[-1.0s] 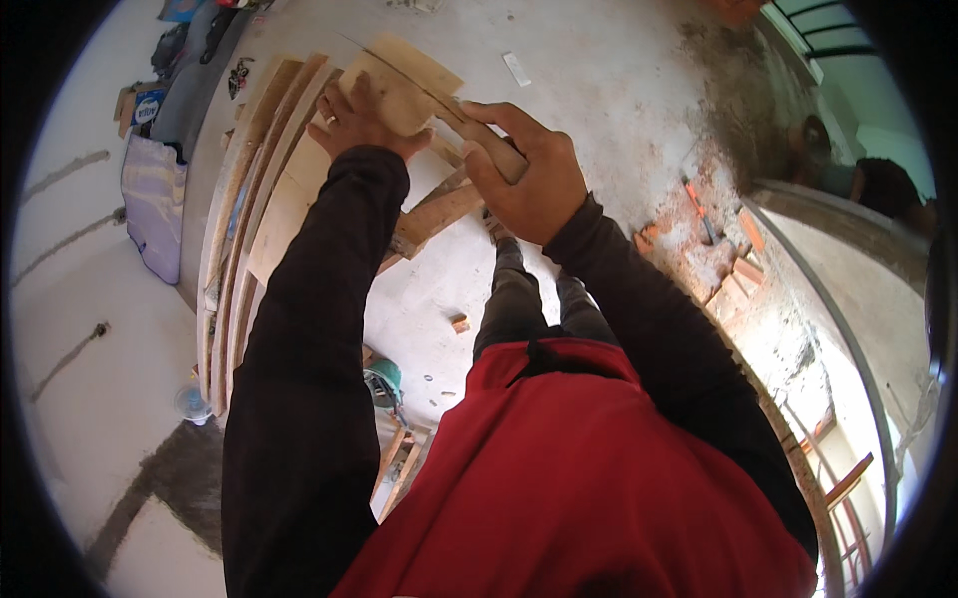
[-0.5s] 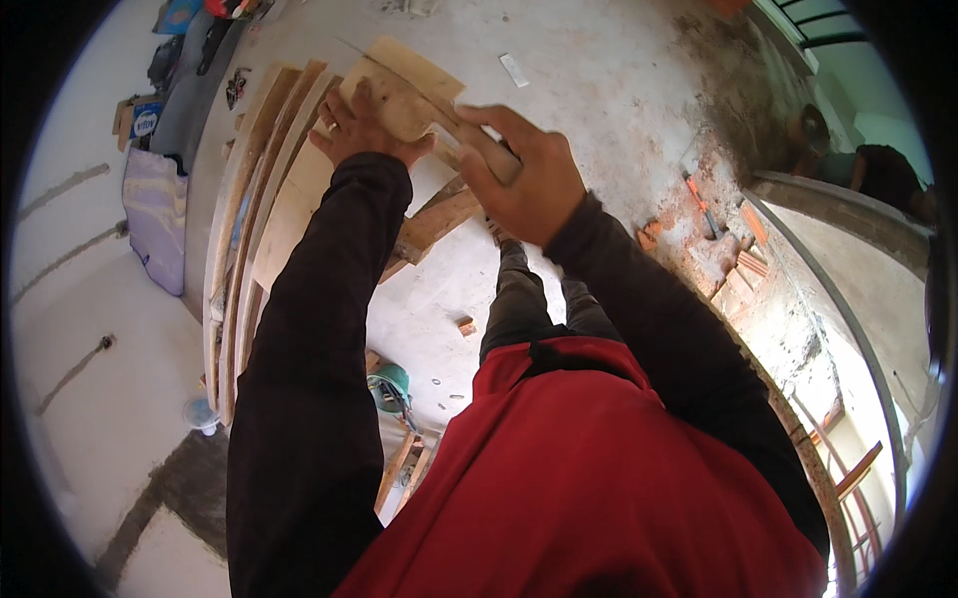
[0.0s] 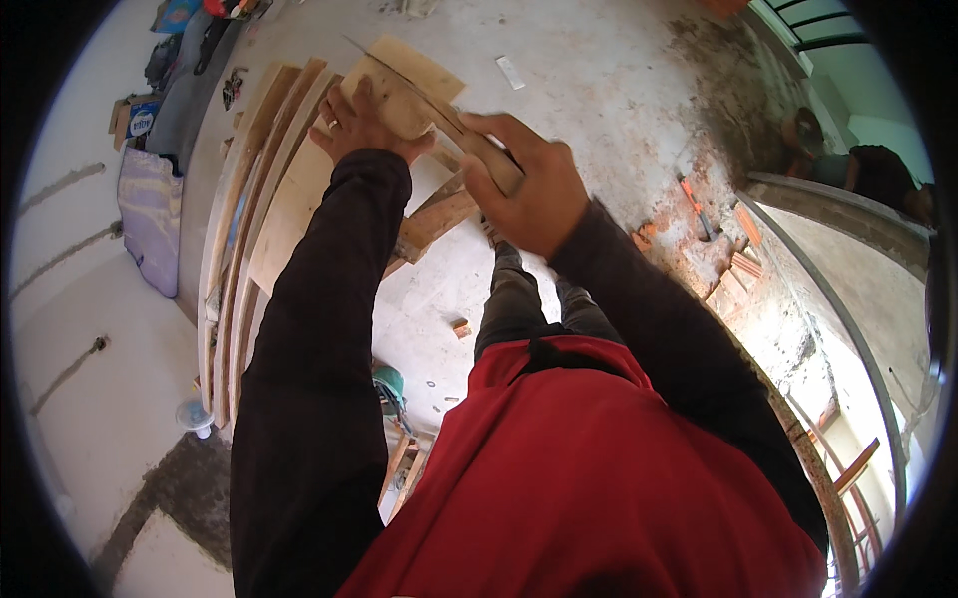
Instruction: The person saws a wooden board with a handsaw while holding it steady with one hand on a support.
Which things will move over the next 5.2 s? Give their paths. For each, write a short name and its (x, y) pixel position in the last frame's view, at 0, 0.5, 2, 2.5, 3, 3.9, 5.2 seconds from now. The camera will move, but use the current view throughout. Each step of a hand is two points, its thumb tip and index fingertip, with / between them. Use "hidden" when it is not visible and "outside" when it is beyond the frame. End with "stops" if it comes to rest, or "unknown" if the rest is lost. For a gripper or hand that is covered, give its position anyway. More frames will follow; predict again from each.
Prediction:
handsaw with wooden handle: (442, 108) (437, 113) (473, 147) (476, 143) (483, 162) (446, 114) (536, 197)
right hand: (488, 185)/(483, 134) (505, 200)/(505, 151) (544, 222)/(540, 172) (541, 221)/(535, 174) (546, 253)/(542, 198) (503, 191)/(505, 143) (596, 286)/(597, 227)

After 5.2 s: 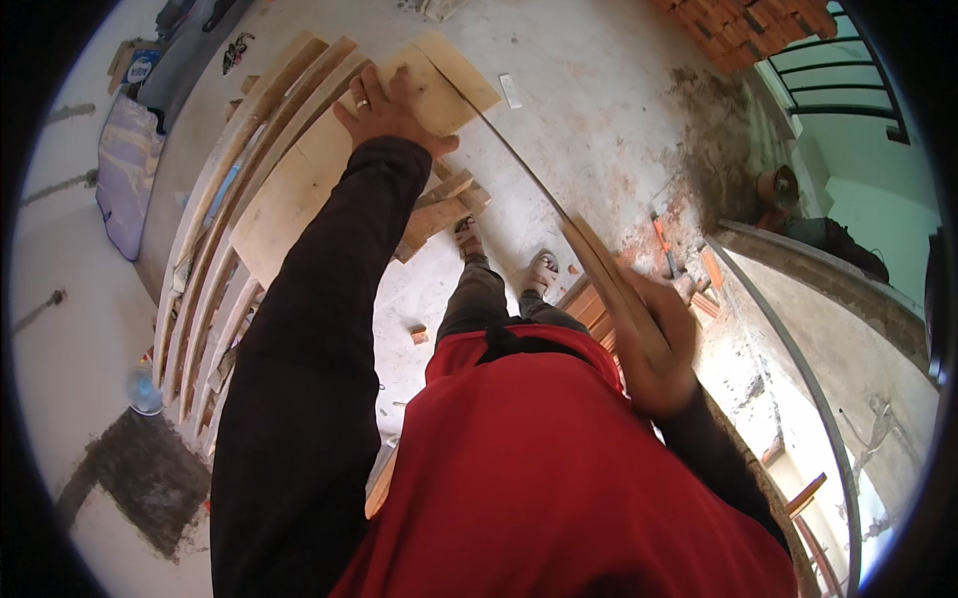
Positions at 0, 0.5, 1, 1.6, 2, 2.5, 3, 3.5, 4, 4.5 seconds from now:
handsaw with wooden handle: (567, 218) (558, 209) (577, 225) (521, 134) (575, 235) (577, 236) (577, 232) (577, 236) (570, 224) (560, 220)
right hand: (606, 307)/(616, 256) (604, 297)/(613, 246) (617, 315)/(625, 266) (559, 230)/(569, 185) (613, 324)/(625, 273) (603, 309)/(613, 261) (608, 312)/(616, 264) (613, 322)/(621, 272) (605, 312)/(617, 264) (593, 322)/(605, 271)

